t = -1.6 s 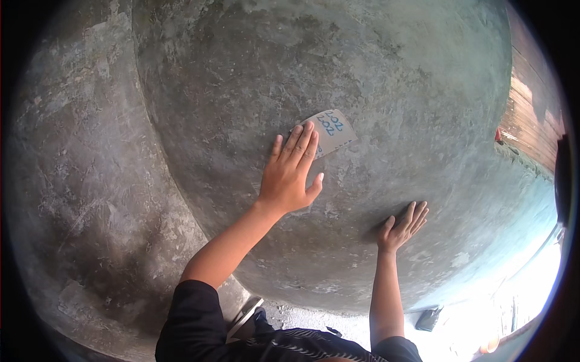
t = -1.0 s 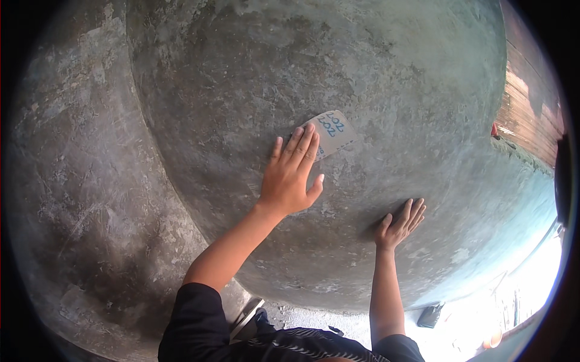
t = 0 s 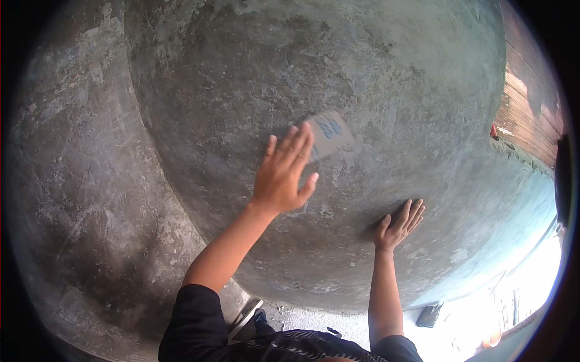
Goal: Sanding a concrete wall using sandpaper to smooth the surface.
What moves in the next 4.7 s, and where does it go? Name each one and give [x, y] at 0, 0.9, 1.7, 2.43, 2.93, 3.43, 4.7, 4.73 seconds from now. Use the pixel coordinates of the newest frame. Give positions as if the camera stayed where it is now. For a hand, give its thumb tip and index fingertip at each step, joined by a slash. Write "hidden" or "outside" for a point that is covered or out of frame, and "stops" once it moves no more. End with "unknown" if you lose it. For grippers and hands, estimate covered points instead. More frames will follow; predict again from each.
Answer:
sandpaper sheet with blue print: [324, 136] [331, 157] [316, 137] [164, 124] [158, 121] [218, 97] [183, 80] [191, 78]
left hand: [311, 170]/[307, 130] [309, 181]/[314, 145] [299, 173]/[304, 138] [186, 142]/[169, 126] [175, 124]/[161, 113] [219, 119]/[223, 96] [191, 98]/[185, 76] [198, 98]/[193, 75]

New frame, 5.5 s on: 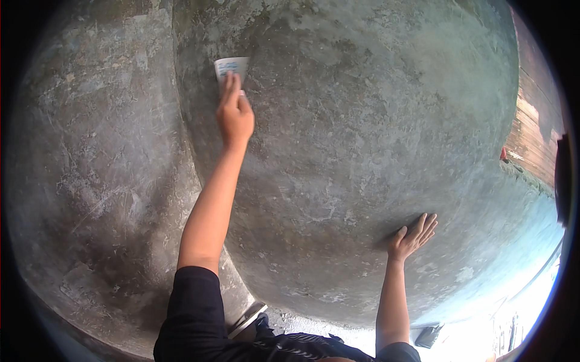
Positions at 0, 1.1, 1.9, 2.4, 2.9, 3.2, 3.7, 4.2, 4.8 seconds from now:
sandpaper sheet with blue print: [231, 74] [268, 46] [295, 55] [296, 65] [328, 86] [312, 78] [277, 99] [320, 163] [316, 196]
left hand: [239, 93]/[237, 73] [276, 68]/[278, 46] [294, 82]/[297, 59] [287, 88]/[293, 64] [313, 106]/[327, 87] [306, 104]/[317, 84] [280, 125]/[285, 105] [312, 183]/[319, 163] [313, 214]/[311, 197]

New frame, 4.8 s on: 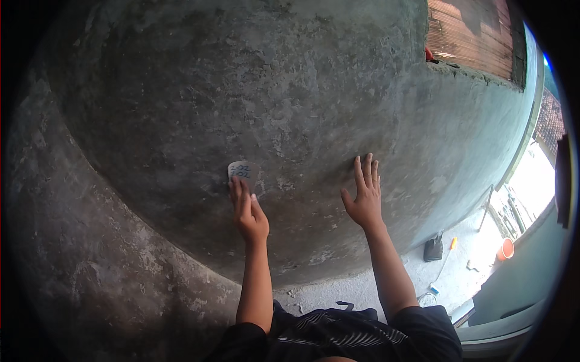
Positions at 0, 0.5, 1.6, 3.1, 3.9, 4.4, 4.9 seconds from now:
sandpaper sheet with blue print: [243, 177] [213, 192] [191, 200] [235, 185] [305, 166] [297, 169] [297, 164]
left hand: [248, 196]/[239, 181] [228, 207]/[217, 193] [209, 211]/[196, 200] [250, 200]/[235, 186] [309, 185]/[299, 168] [305, 186]/[292, 170] [305, 182]/[293, 166]
right hand: [346, 191]/[358, 157] [349, 192]/[359, 157] [338, 189]/[360, 170] [346, 204]/[356, 174] [409, 162]/[422, 145] stops

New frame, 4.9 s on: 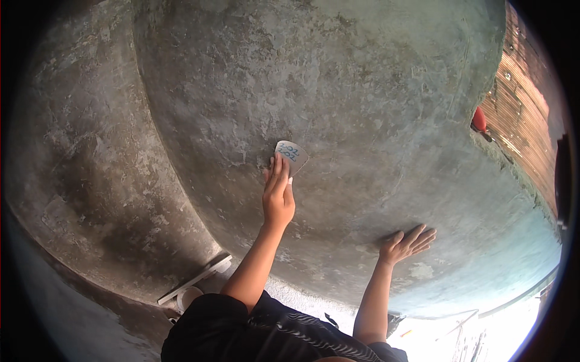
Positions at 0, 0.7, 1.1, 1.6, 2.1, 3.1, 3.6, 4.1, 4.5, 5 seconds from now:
sandpaper sheet with blue print: [289, 157] [270, 146] [283, 160] [294, 162] [282, 160] [291, 172] [294, 162] [281, 138] [273, 133] [266, 133]
left hand: [287, 178]/[284, 157] [273, 166]/[268, 147] [283, 180]/[281, 160] [293, 183]/[290, 162] [283, 180]/[281, 161] [284, 187]/[283, 168] [287, 181]/[287, 160] [270, 158]/[269, 135] stops

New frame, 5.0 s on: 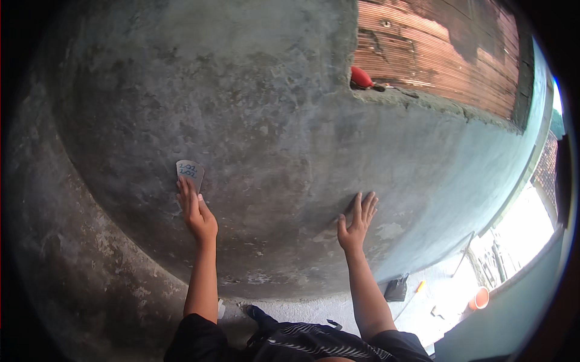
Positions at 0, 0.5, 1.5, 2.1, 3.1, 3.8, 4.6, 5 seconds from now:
sandpaper sheet with blue print: [189, 176] [207, 178] [225, 171] [289, 161] [314, 167] [271, 165] [323, 154] [324, 160]
left hand: [201, 196]/[193, 178] [216, 197]/[208, 179] [243, 189]/[230, 176] [290, 183]/[281, 163] [311, 188]/[305, 168] [284, 185]/[274, 165] [319, 176]/[318, 154] [315, 180]/[314, 159]
right hand: [341, 216]/[359, 193] [342, 225]/[355, 192] [428, 177]/[436, 153] [426, 165]/[438, 145] [450, 166]/[459, 151] [447, 165]/[456, 150] unknown

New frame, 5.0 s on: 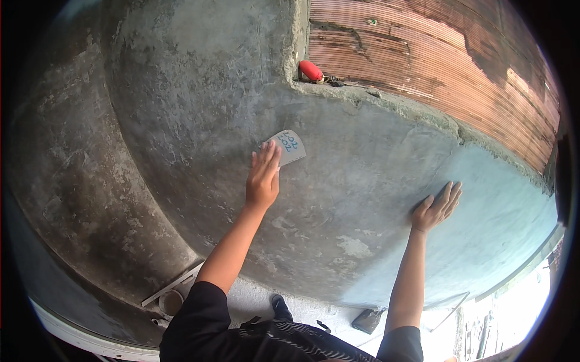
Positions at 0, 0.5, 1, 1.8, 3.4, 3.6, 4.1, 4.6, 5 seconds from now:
sandpaper sheet with blue print: [284, 148] [297, 147] [272, 136] [285, 149] [259, 140] [271, 143] [269, 142] [269, 140] [291, 156]
left hand: [272, 164]/[273, 145] [283, 163]/[288, 143] [266, 156]/[264, 136] [275, 166]/[276, 146] [256, 159]/[257, 140] [262, 161]/[269, 144] [257, 158]/[264, 139] [259, 158]/[262, 135] [277, 163]/[285, 146]

